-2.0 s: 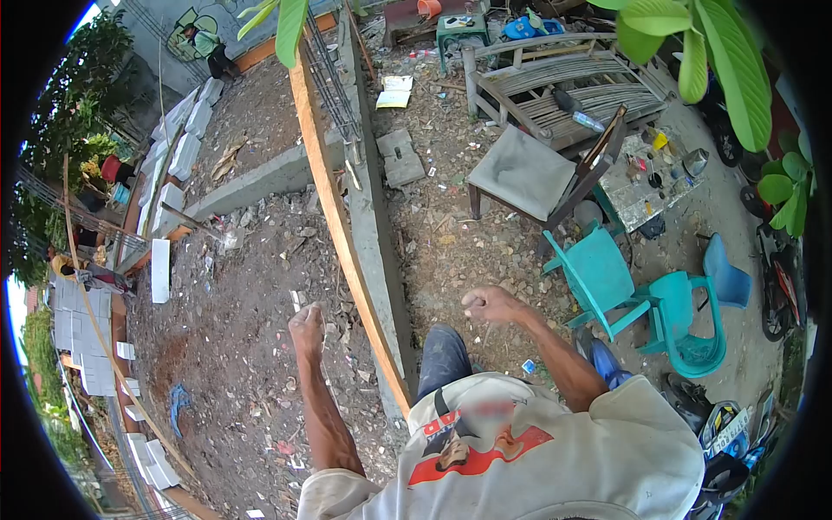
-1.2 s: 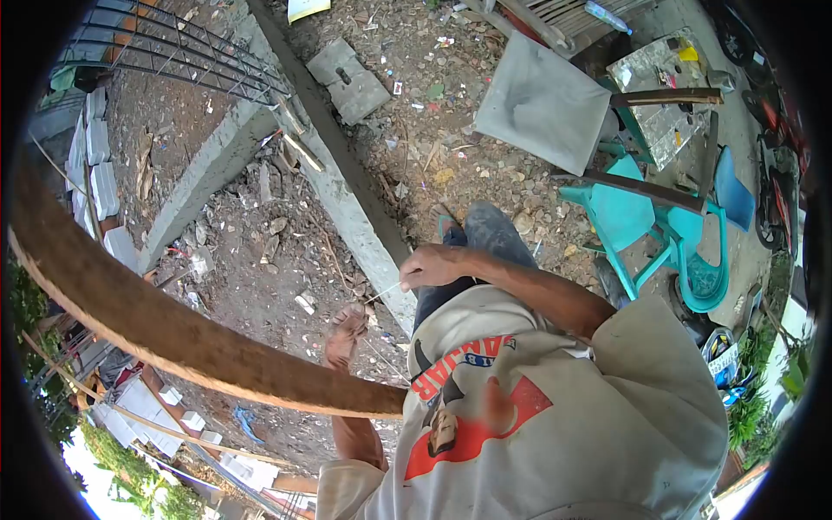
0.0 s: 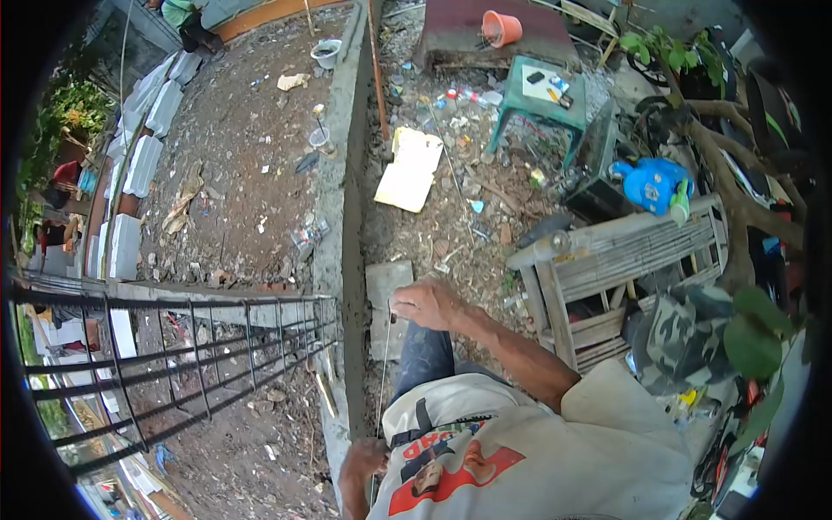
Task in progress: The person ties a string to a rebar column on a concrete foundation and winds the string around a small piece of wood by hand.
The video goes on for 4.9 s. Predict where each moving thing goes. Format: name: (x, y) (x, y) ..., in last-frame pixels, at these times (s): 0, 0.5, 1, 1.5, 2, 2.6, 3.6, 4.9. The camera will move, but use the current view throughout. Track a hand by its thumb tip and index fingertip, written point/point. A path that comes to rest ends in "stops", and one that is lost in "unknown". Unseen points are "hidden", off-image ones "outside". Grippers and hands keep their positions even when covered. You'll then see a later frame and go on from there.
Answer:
thin white string: (386, 357) (393, 131) (404, 54) (419, 0) outside outside hidden outside
left hand: (380, 441)/(382, 450) (390, 140)/(394, 149) (387, 53)/(390, 59) outside/(399, 5) outside outside unknown
right hand: (396, 309)/(399, 305) (398, 115)/(399, 119) (423, 51)/(426, 56) outside outside outside unknown

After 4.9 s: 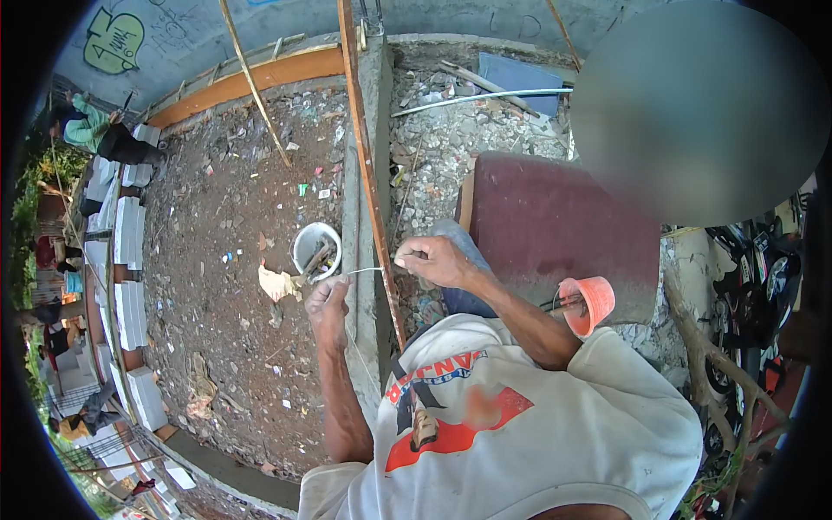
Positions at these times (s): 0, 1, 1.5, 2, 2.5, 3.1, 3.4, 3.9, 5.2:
thin white string: (368, 269) (368, 77) (374, 62) (387, 38) (403, 33) (402, 32) (382, 48) (384, 44) (386, 69)
left hand: (343, 279)/(350, 281) (364, 78)/(364, 82) (357, 84)/(367, 92) (382, 84)/(391, 95) (424, 40)/(419, 50) (406, 32)/(410, 37) (387, 46)/(390, 50) (381, 49)/(384, 49) (372, 69)/(377, 71)
right hand: (402, 261)/(402, 259) (372, 71)/(370, 78) (382, 37)/(383, 43) (392, 9)/(392, 15) (411, 16)/(413, 21) (402, 24)/(402, 27) (378, 29)/(375, 21) (396, 46)/(397, 47) (394, 34)/(385, 33)

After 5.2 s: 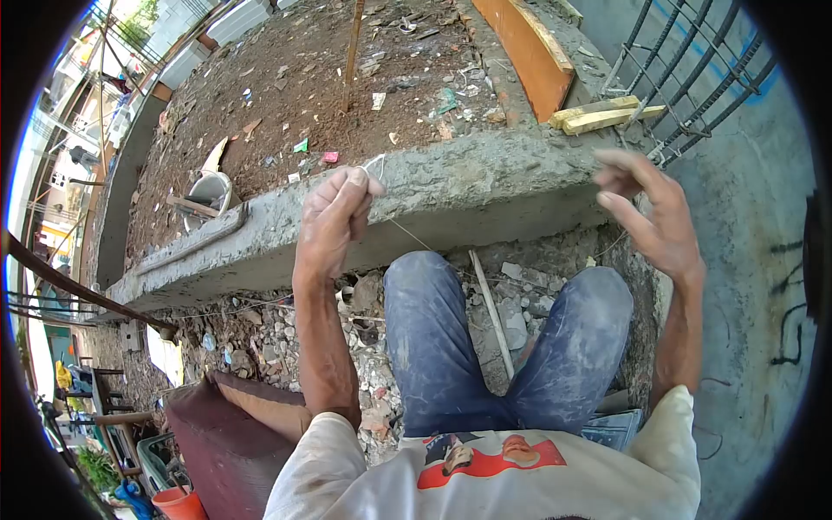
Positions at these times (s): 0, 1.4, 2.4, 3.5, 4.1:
thin white string: (397, 224) (402, 183) (385, 252) (431, 227) (435, 224)
left hand: (357, 172)/(374, 192) (285, 246)/(301, 260) (284, 266)/(294, 262) (428, 231)/(433, 232) (425, 230)/(427, 230)
right hand: (608, 205)/(599, 159) (507, 137)/(506, 134) (489, 206)/(485, 197) (451, 229)/(451, 224) (449, 229)/(460, 218)

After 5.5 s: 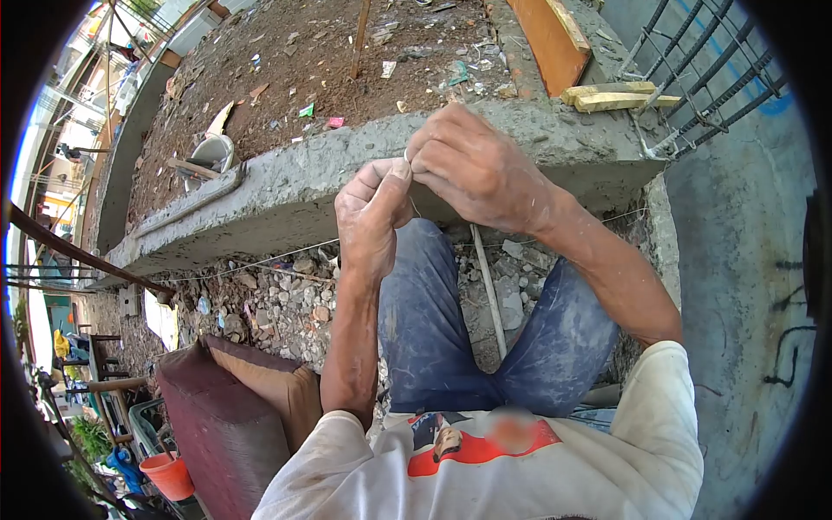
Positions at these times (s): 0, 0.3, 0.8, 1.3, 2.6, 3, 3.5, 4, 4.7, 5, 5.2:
thin white string: (407, 162) (407, 174) (409, 172) (395, 164) (367, 170) (393, 239) (508, 288) (644, 228) (670, 204) stops
left hand: (398, 169)/(407, 173) (400, 171)/(408, 175) (399, 179)/(405, 182) (399, 176)/(403, 177) (303, 179)/(290, 212) (233, 248)/(220, 255) (451, 284)/(448, 298) (392, 277)/(389, 299) (376, 276)/(373, 299) stops
right hand: (427, 175)/(426, 164) (429, 182)/(430, 175) (432, 172)/(431, 162) (425, 176)/(423, 164) (450, 158)/(428, 167) (587, 248)/(569, 239) (571, 293)/(572, 283) (686, 140)/(694, 151) (710, 163)/(707, 171) (695, 179)/(696, 186) (709, 196)/(708, 199)

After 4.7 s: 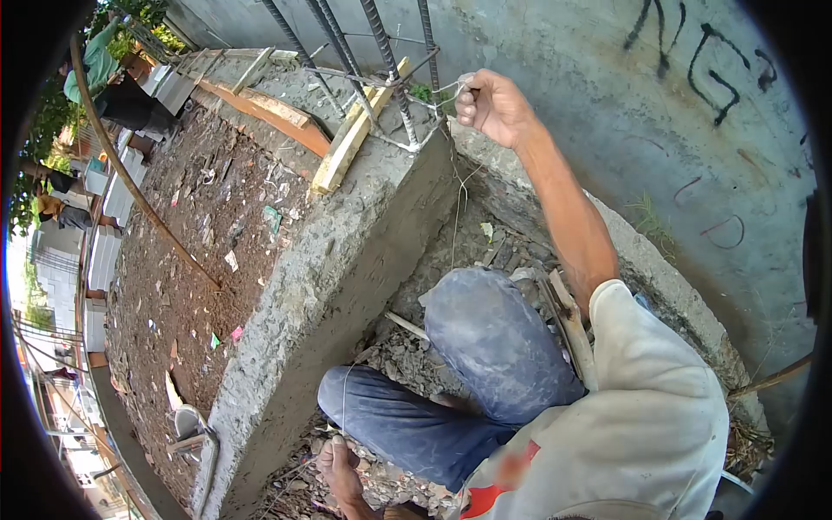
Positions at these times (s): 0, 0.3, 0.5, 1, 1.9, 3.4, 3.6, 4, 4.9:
thin white string: (458, 175) (457, 176) (456, 176) (437, 244) (493, 76) (426, 177) (427, 174) (425, 173) (435, 191)
left hand: (335, 439)/(350, 452) (333, 438)/(348, 451) (332, 437)/(347, 450) (334, 461)/(343, 460) (349, 493)/(347, 491) (415, 334)/(410, 325) (414, 335)/(408, 326) (415, 338)/(409, 330) (406, 246)/(407, 235)
right hand: (459, 88)/(464, 98) (460, 121)/(467, 125) (481, 121)/(483, 125) (493, 399)/(497, 390) (554, 64)/(538, 70) (445, 106)/(447, 109) (444, 102)/(448, 108) (446, 111)/(452, 113) (450, 240)/(455, 234)

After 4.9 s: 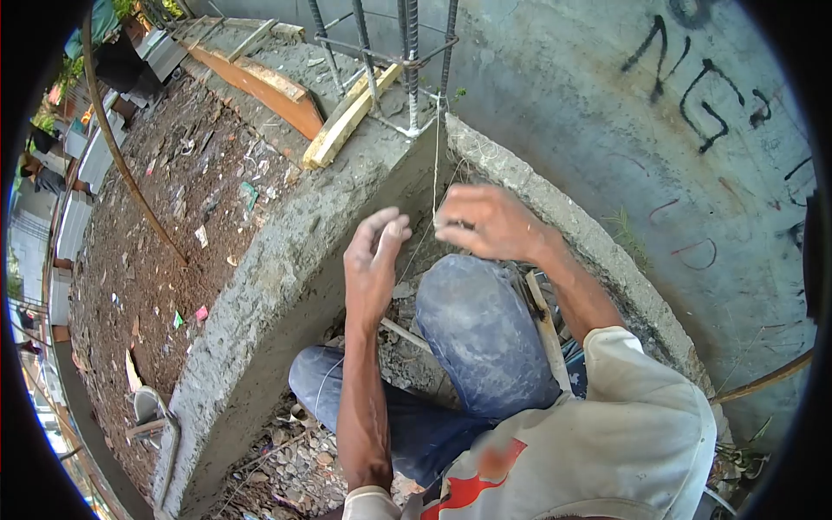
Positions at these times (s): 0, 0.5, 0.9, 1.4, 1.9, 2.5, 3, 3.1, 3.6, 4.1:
thin white string: (435, 175) (416, 137) (431, 125) (466, 67) (580, 188) (558, 146) (552, 175) (546, 169) (506, 81) (465, 65)
left hand: (399, 228)/(398, 218) (361, 158)/(373, 155) (411, 144)/(425, 150) (426, 159)/(433, 150) (561, 172)/(566, 160) (581, 240)/(572, 195) (466, 148)/(457, 111) (500, 154)/(497, 131) (444, 95)/(448, 112) (407, 64)/(419, 81)
right hand: (445, 227)/(451, 221) (456, 100)/(452, 96) (451, 101)/(449, 98) (503, 42)/(501, 47) (615, 197)/(608, 199) (558, 105)/(555, 105) (581, 149)/(562, 151) (578, 135)/(561, 141) (568, 72)/(560, 62) (512, 75)/(508, 71)

